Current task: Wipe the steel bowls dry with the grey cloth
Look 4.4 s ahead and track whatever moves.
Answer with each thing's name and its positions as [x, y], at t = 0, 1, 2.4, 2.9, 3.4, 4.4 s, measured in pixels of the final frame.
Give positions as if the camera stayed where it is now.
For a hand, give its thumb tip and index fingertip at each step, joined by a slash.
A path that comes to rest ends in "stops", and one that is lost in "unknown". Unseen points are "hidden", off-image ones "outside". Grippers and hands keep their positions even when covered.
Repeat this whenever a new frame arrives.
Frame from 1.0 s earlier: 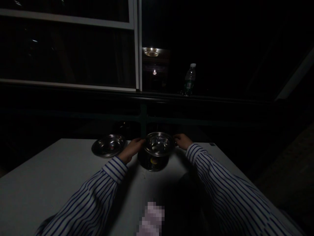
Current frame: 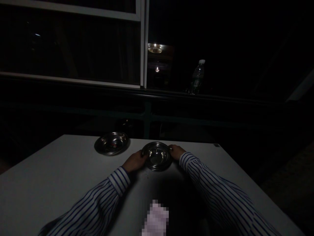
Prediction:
small steel bowl: [157, 155] [159, 155] [186, 149] stops
grey cloth: hidden hidden hidden [183, 188] [171, 177] [172, 179]
left hand: [149, 154]/[148, 153] [148, 153]/[149, 158] [175, 148]/[175, 150] [179, 188]/[176, 190] [164, 173]/[162, 172] [161, 176]/[159, 180]
right hand: [165, 151]/[167, 150] [170, 151]/[172, 156] [199, 148]/[199, 148] [195, 184]/[192, 177] [182, 176]/[177, 167] [178, 170]/[177, 167]

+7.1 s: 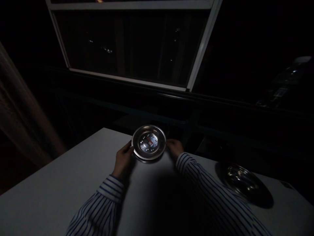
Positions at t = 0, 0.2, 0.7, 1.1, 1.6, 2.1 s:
steel bowl with red sticker: [149, 142] [150, 140] [174, 160] [187, 177] [188, 178] [194, 179]
grey cloth: hidden hidden [219, 227] [219, 227] [219, 227] [226, 218]
left hand: [135, 146]/[133, 140] [135, 145]/[133, 138] [156, 159]/[155, 150] [171, 175]/[168, 166] stops
right hand: [165, 141]/[164, 142] [168, 143]/[167, 142] [195, 163]/[196, 162] [208, 184]/[210, 185] [216, 190]/[214, 186] [235, 212]/[225, 198]

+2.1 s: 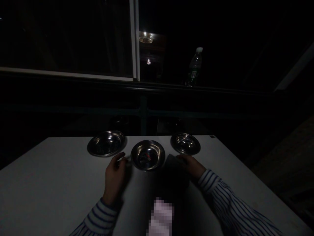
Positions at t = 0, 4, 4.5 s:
grey cloth: [175, 172] [150, 162] [151, 164]
left hand: [127, 158]/[126, 153] [135, 155]/[138, 148] [135, 153]/[139, 148]
right hand: [179, 165]/[174, 160] [143, 170]/[140, 164] [144, 170]/[140, 166]

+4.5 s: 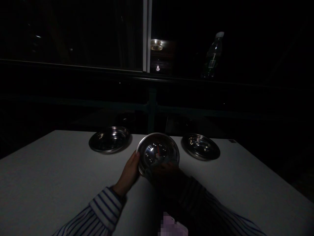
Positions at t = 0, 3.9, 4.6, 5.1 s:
left hand: [140, 151]/[144, 146] [140, 152]/[147, 151] [140, 152]/[148, 153] [139, 151]/[148, 154]

